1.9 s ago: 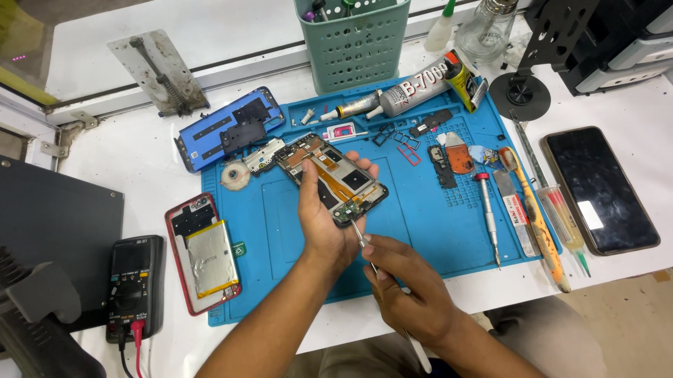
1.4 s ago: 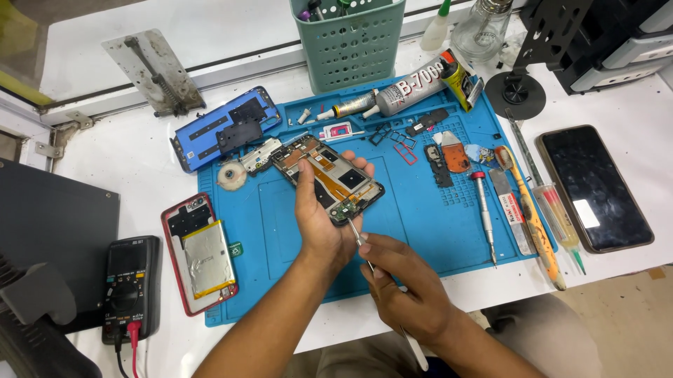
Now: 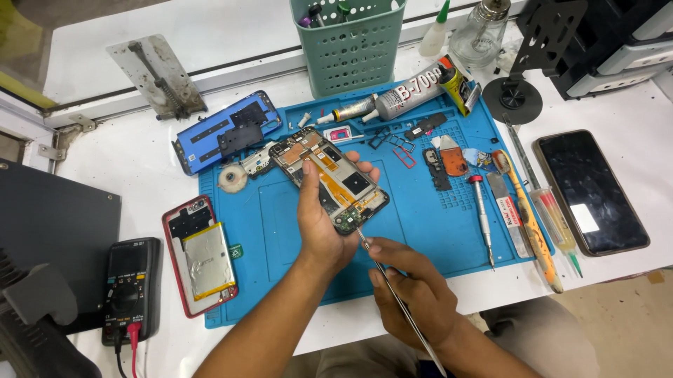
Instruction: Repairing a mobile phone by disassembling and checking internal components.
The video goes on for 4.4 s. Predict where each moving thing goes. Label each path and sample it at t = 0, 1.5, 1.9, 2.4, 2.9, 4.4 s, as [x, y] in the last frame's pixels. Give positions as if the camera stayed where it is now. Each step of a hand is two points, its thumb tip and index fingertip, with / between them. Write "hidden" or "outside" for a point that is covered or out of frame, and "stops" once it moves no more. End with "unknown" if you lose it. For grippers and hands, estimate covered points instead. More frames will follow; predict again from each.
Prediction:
metal tweezers: [401, 302] [395, 299] [395, 299] [391, 294] [410, 299] [433, 277]
left hand: [304, 166]/[345, 151] [304, 167]/[346, 154] [304, 168]/[341, 154] [294, 162]/[327, 144] [301, 162]/[339, 146] [350, 195]/[346, 152]
right hand: [371, 276]/[389, 282] [371, 272]/[386, 283] [370, 273]/[383, 283] [371, 276]/[386, 285] [381, 279]/[408, 285] [408, 260]/[421, 257]

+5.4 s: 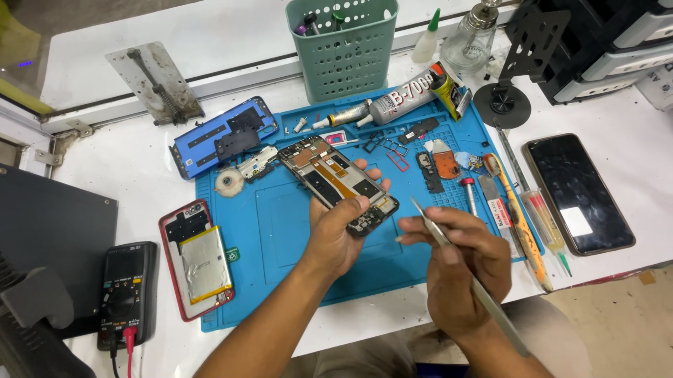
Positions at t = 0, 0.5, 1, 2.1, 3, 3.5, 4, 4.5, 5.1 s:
opened phone chassis with orange flex cables: [339, 185] [348, 188] [350, 191] [349, 191] [354, 192] [354, 192] [363, 193] [364, 193] [351, 191]
metal tweezers: [470, 277] [439, 267] [440, 267] [486, 266] [443, 288] [459, 278] [524, 247] [535, 238] [445, 231]
small green circuit board: [365, 222] [377, 228] [390, 234] [435, 215] hidden hidden [451, 219] [465, 206] [437, 213]
left hand: [361, 204]/[358, 162] [386, 225]/[370, 169] [379, 216]/[369, 167] [368, 220]/[369, 168] [378, 225]/[366, 162] [372, 224]/[369, 165] [371, 223]/[379, 168] [370, 221]/[377, 166] [365, 207]/[364, 166]
right hand: [448, 248]/[459, 234] [396, 240]/[401, 228] [405, 230]/[406, 225] [453, 216]/[455, 212] [415, 250]/[392, 242] [421, 240]/[404, 229] [463, 212]/[464, 200] [478, 206]/[475, 186] [437, 209]/[419, 202]

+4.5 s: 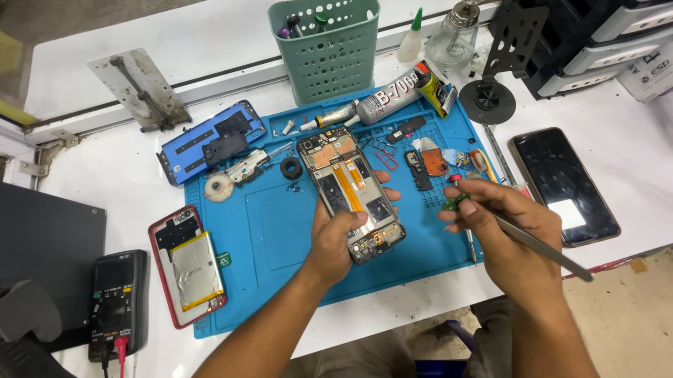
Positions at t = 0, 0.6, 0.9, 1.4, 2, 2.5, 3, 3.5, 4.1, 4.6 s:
metal tweezers: [520, 233] [434, 229] [458, 235] [468, 221] [537, 160] [517, 177] [515, 188] [512, 192] stops
small green circuit board: [453, 204] [426, 211] [413, 215] stops
left hand: [360, 222]/[365, 167] [354, 208]/[351, 168] [361, 216]/[366, 170] [363, 224]/[365, 161] [380, 231]/[370, 164] [399, 234]/[381, 173] [382, 225]/[370, 166] [381, 225]/[367, 167] [376, 226]/[363, 164] [380, 226]/[376, 167]
right hand: [465, 204]/[462, 184] [425, 208]/[408, 201] [436, 205]/[425, 198] [455, 201]/[461, 186] [480, 193]/[492, 173] [523, 196]/[532, 185] [513, 202]/[524, 190] [514, 205]/[520, 187] [508, 196]/[508, 181] [433, 219]/[430, 208]

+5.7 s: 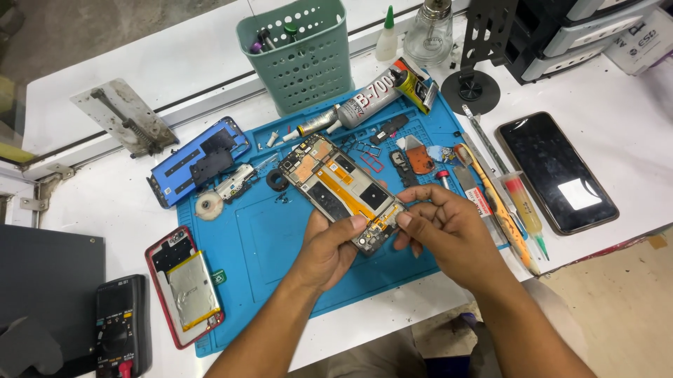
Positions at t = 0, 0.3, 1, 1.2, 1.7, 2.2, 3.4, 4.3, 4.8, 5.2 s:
opened phone chassis with orange flex cables: [343, 193] [343, 192] [352, 184] [379, 173] [345, 246] [326, 243] [343, 246] stops
small green circuit board: hidden hidden hidden hidden hidden [396, 220] [406, 189] stops
left hand: [362, 227]/[363, 185] [366, 230]/[369, 190] [362, 222]/[353, 177] [335, 197]/[269, 139] [360, 291]/[359, 220] [348, 289]/[333, 220] [364, 282]/[348, 218] [373, 267]/[387, 260] [374, 269]/[381, 262] [368, 266]/[378, 261]
right hand: [406, 218]/[399, 201] [405, 219]/[399, 199] [421, 203]/[415, 188] [451, 191]/[445, 173] [411, 208]/[397, 209] [401, 226]/[408, 211] [419, 217]/[410, 203] stops

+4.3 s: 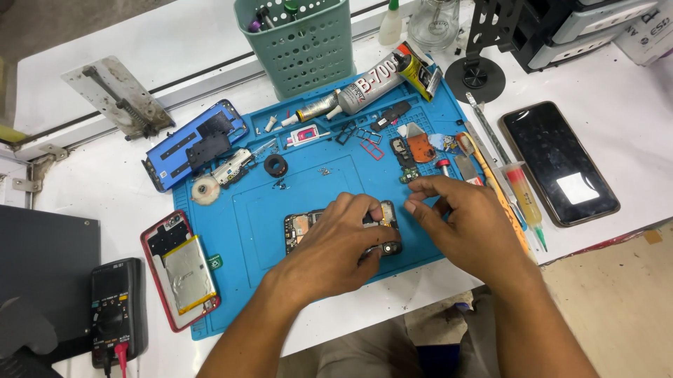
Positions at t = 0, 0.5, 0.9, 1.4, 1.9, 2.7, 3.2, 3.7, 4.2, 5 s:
left hand: [374, 254]/[388, 247] [375, 257]/[382, 249] [369, 253]/[379, 248] [365, 277]/[376, 254] [366, 280]/[376, 253] [375, 241]/[371, 234] [376, 244]/[370, 236] [372, 243]/[369, 226] [376, 220]/[370, 215] [381, 223]/[376, 219]
right hand: [419, 205]/[413, 189] [419, 205]/[412, 189] [421, 205]/[414, 189] [411, 211]/[415, 190] [410, 213]/[413, 190] [408, 215]/[414, 193] [410, 214]/[416, 193] [418, 212]/[423, 194] [526, 180]/[532, 167] [512, 160]/[511, 158]

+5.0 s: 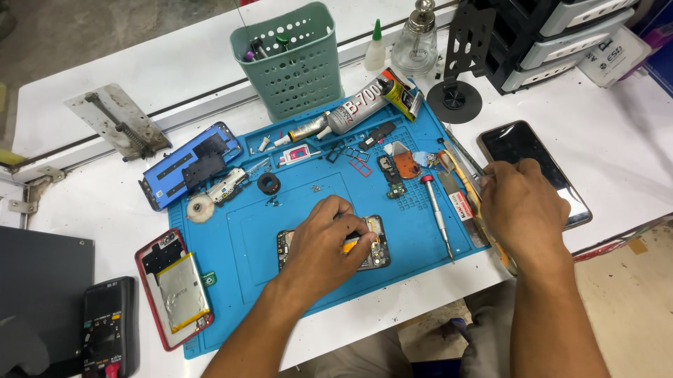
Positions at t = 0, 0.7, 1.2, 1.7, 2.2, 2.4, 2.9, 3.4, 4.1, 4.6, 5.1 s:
flux syringe with metal tool as plunger: [492, 189] [366, 244] [354, 253] [353, 248] [351, 248] [351, 248] [348, 248] [399, 213] [400, 197] stops
left hand: [370, 238]/[366, 234] [341, 222]/[360, 197] [338, 212]/[360, 230] [334, 219]/[365, 214] [343, 227]/[369, 235] [349, 233]/[373, 229] [343, 235]/[368, 221] [333, 226]/[351, 189] [343, 211]/[354, 194] stops
right hand: [490, 178]/[489, 176] [380, 246]/[361, 245] [364, 237]/[342, 257] [362, 232]/[344, 258] [357, 242]/[345, 283] [359, 239]/[344, 277] [358, 241]/[345, 264] [410, 202]/[390, 231] [430, 179]/[399, 201] [415, 185]/[388, 185] [412, 184]/[395, 198]

